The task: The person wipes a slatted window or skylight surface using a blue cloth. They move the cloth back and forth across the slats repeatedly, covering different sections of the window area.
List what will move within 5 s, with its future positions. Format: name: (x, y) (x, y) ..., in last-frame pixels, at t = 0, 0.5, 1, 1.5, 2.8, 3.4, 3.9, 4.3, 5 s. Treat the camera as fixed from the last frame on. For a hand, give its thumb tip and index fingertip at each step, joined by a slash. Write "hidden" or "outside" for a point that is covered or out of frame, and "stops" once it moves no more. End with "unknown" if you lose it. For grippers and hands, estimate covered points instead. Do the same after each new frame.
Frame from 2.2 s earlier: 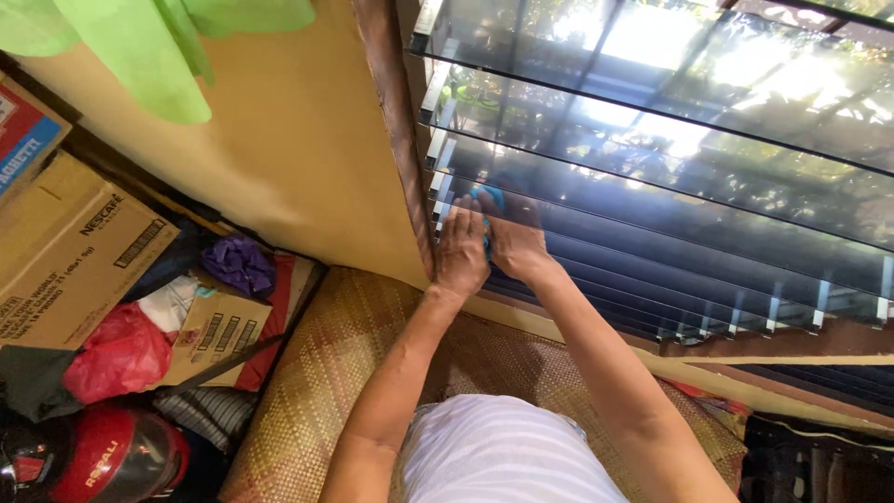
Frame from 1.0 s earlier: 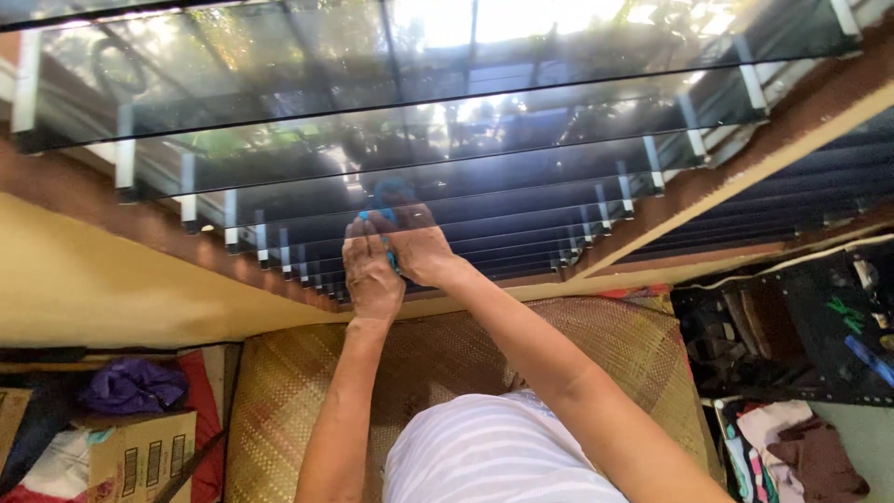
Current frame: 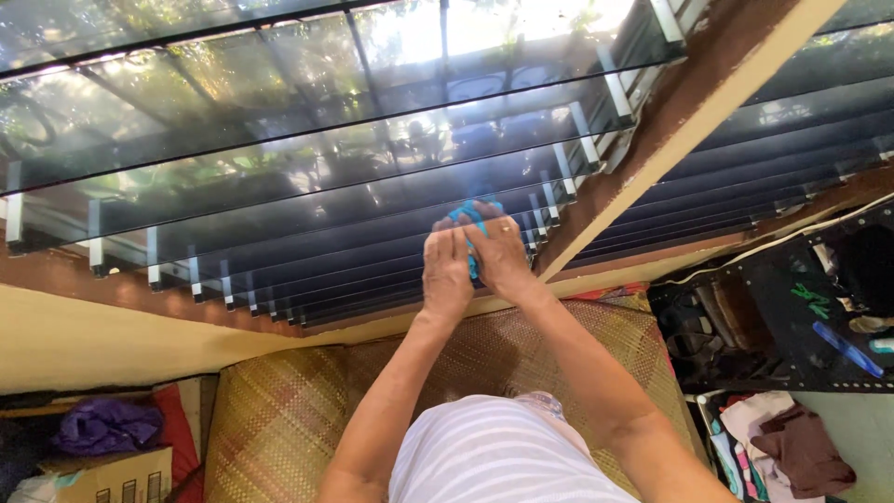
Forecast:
blue cloth: (472, 229) (546, 218) (506, 192) (463, 197) (241, 259) (206, 267) (188, 264) (225, 252) (381, 224)
left hand: (460, 260)/(459, 227) (531, 255)/(536, 228) (487, 232)/(498, 186) (453, 232)/(453, 196) (246, 279)/(226, 236) (193, 292)/(188, 270) (187, 298)/(155, 249) (229, 288)/(205, 245) (377, 270)/(369, 218)
right hand: (464, 245)/(454, 219) (534, 258)/(539, 220) (497, 217)/(495, 181) (455, 212)/(449, 184) (225, 264)/(204, 237) (195, 285)/(196, 279) (183, 282)/(144, 250) (221, 273)/(195, 237) (360, 234)/(365, 226)

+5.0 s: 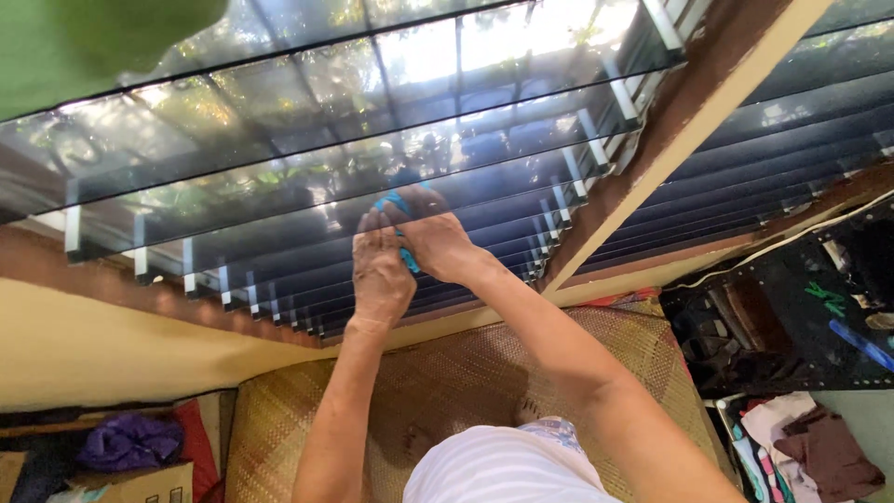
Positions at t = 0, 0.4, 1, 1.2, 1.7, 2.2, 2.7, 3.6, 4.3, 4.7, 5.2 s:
blue cloth: (398, 221) (473, 203) (541, 191) (540, 185) (521, 186) (434, 214) (335, 240) (236, 273) (233, 262) (304, 242) (385, 229)
left hand: (394, 266)/(386, 217) (462, 249)/(460, 196) (536, 222)/(559, 187) (533, 218)/(538, 172) (515, 222)/(517, 179) (436, 247)/(438, 221) (334, 265)/(325, 235) (229, 291)/(223, 277) (241, 291)/(214, 248) (312, 283)/(292, 238) (386, 270)/(373, 220)
right hand: (380, 229)/(383, 223) (462, 220)/(461, 206) (548, 199)/(551, 210) (538, 199)/(525, 168) (518, 200)/(514, 169) (425, 227)/(418, 210) (338, 249)/(331, 233) (253, 273)/(249, 268) (231, 284)/(203, 256) (296, 264)/(276, 235) (377, 245)/(365, 220)

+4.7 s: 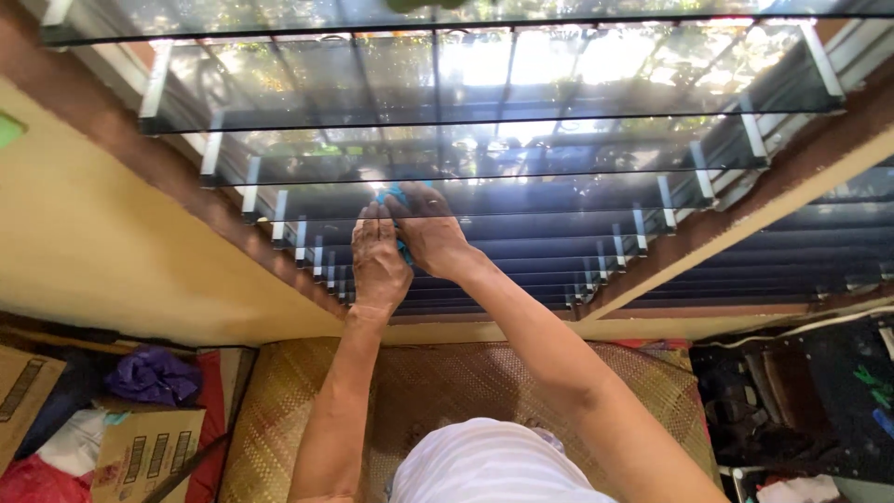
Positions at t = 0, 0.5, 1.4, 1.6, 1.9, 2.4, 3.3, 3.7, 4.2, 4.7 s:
blue cloth: (397, 212) (476, 216) (624, 208) (641, 205) (638, 206) (603, 212) (415, 221) (330, 226) (307, 232) (334, 223)
left hand: (393, 255)/(387, 206) (465, 256)/(467, 205) (601, 254)/(615, 201) (619, 246)/(631, 198) (623, 235)/(636, 198) (589, 236)/(596, 196) (408, 249)/(407, 214) (327, 254)/(321, 222) (300, 255)/(306, 236) (331, 252)/(323, 214)
right hand: (385, 233)/(376, 200) (467, 230)/(461, 203) (614, 223)/(611, 188) (624, 223)/(623, 191) (624, 221)/(623, 189) (591, 218)/(593, 187) (414, 232)/(408, 220) (340, 239)/(325, 225) (302, 232)/(285, 228) (319, 242)/(313, 216)

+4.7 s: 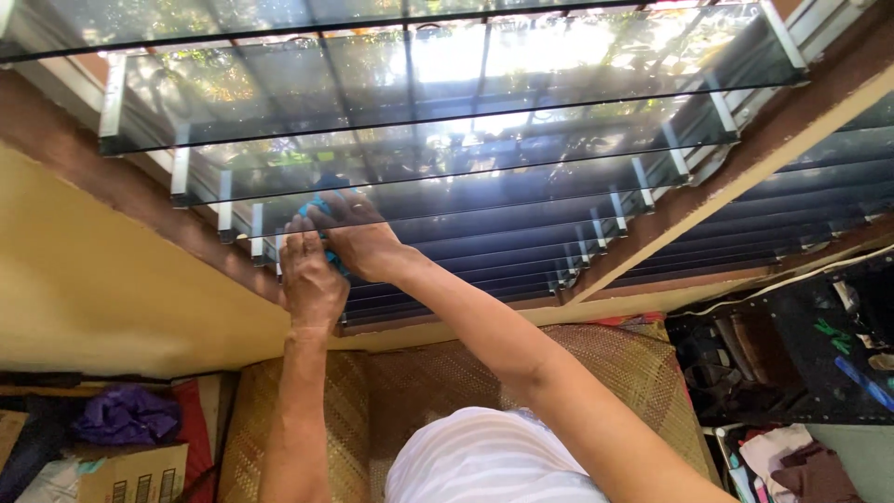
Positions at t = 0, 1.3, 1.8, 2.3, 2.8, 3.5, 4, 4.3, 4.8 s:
blue cloth: (321, 226) (543, 208) (604, 200) (625, 189) (608, 193) (490, 212) (390, 228) (328, 239) (295, 235)
left hand: (320, 256)/(309, 217) (533, 247)/(539, 200) (588, 243)/(600, 194) (612, 233)/(617, 193) (597, 228)/(601, 202) (486, 243)/(482, 209) (392, 262)/(382, 219) (332, 266)/(317, 230) (301, 263)/(291, 236)
right hand: (306, 248)/(298, 220) (520, 231)/(519, 199) (592, 216)/(589, 194) (617, 209)/(611, 182) (607, 212)/(596, 183) (485, 228)/(475, 202) (383, 242)/(379, 228) (335, 252)/(310, 223) (305, 247)/(285, 234)

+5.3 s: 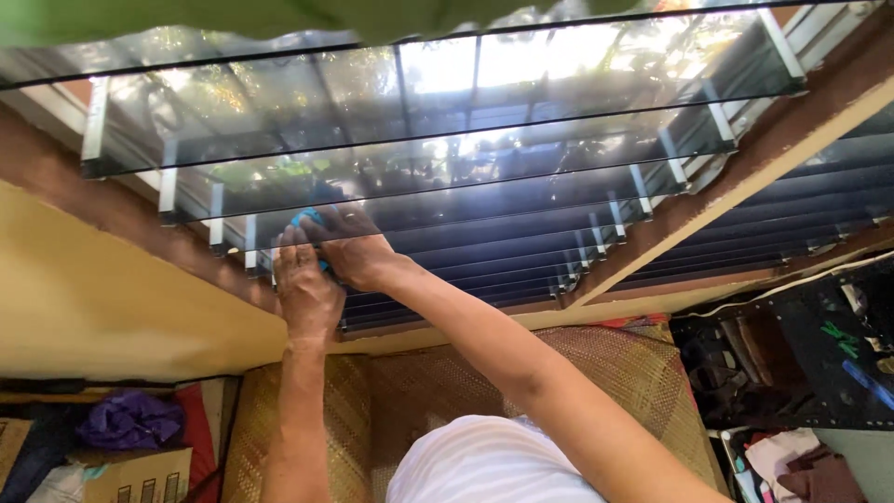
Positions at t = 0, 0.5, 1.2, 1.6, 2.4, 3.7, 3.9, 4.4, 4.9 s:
blue cloth: (313, 232) (403, 223) (522, 215) (583, 209) (660, 193) (453, 215) (406, 221) (280, 245) (245, 274)
left hand: (318, 263)/(302, 226) (404, 261)/(396, 220) (514, 252)/(512, 206) (568, 252)/(576, 202) (640, 210)/(658, 172) (436, 225)/(450, 184) (393, 228)/(400, 184) (264, 273)/(254, 218) (333, 478)/(321, 458)
right hand: (306, 256)/(294, 238) (391, 250)/(384, 221) (513, 226)/(511, 208) (577, 218)/(574, 200) (650, 207)/(653, 168) (444, 198)/(452, 200) (392, 206)/(403, 207) (267, 236)/(260, 227) (259, 262)/(244, 213)

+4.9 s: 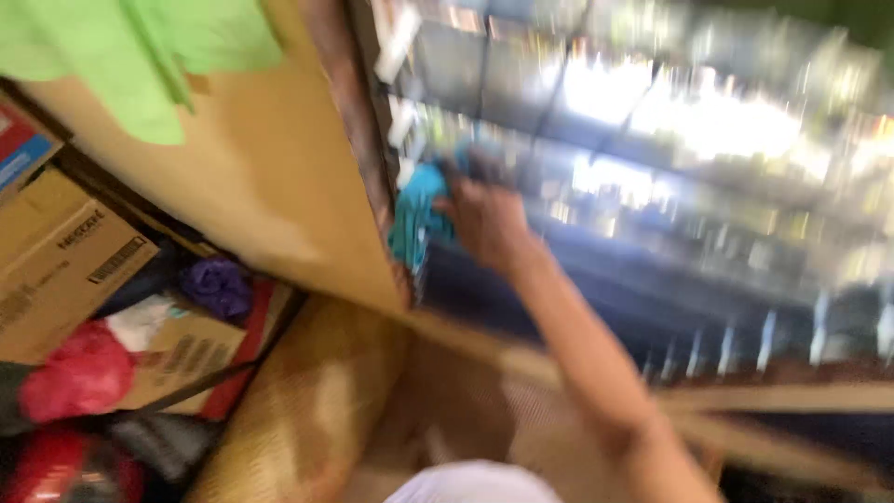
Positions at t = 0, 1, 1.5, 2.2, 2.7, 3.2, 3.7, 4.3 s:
blue cloth: (419, 210) (634, 235) (720, 276) (804, 297) (779, 285) (678, 258) (578, 233) (474, 202)
left hand: (372, 417)/(369, 395) (592, 236)/(660, 199) (676, 277)/(711, 266) (748, 282)/(782, 277) (742, 289)/(775, 295) (648, 265)/(687, 244) (551, 237)/(589, 211) (460, 207)/(475, 173)
right hand: (434, 205)/(444, 159) (626, 225)/(632, 204) (734, 279)/(736, 279) (830, 287)/(828, 322) (794, 274)/(794, 270) (691, 252)/(692, 249) (584, 215)/(592, 232) (461, 174)/(473, 192)

